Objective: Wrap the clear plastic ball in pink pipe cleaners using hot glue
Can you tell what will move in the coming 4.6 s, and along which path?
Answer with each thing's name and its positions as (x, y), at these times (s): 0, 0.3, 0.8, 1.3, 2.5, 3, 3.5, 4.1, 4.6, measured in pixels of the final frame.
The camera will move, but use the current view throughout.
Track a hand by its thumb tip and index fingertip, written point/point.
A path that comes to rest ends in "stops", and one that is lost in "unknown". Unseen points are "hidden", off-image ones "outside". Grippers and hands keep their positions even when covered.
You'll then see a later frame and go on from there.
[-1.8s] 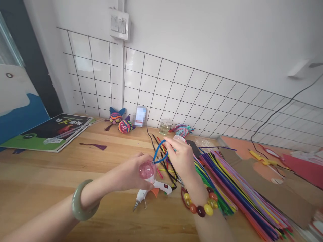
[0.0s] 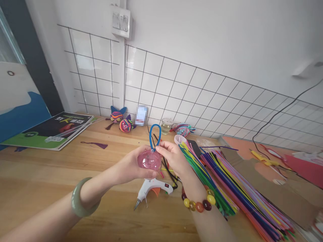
pink translucent plastic ball with blue loop: (149, 161) (150, 161) (150, 161) (150, 161) (153, 167) (151, 167) (150, 164) (149, 168) (150, 163)
left hand: (159, 175)/(156, 157) (159, 175)/(156, 154) (160, 177)/(155, 154) (159, 177)/(155, 154) (158, 186)/(164, 164) (156, 183)/(162, 160) (156, 182)/(159, 157) (155, 180)/(157, 160) (155, 173)/(155, 155)
right hand: (154, 147)/(155, 151) (154, 146)/(156, 150) (154, 147)/(155, 149) (153, 151)/(156, 153) (156, 151)/(162, 145) (159, 148)/(164, 133) (157, 150)/(163, 129) (156, 150)/(165, 125) (155, 147)/(162, 128)

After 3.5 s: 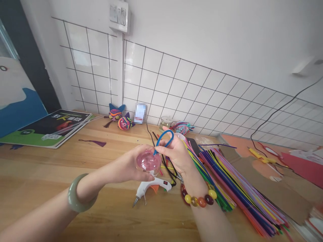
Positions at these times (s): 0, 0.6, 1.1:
left hand: (154, 179)/(157, 155) (153, 178)/(156, 158) (153, 171)/(154, 153)

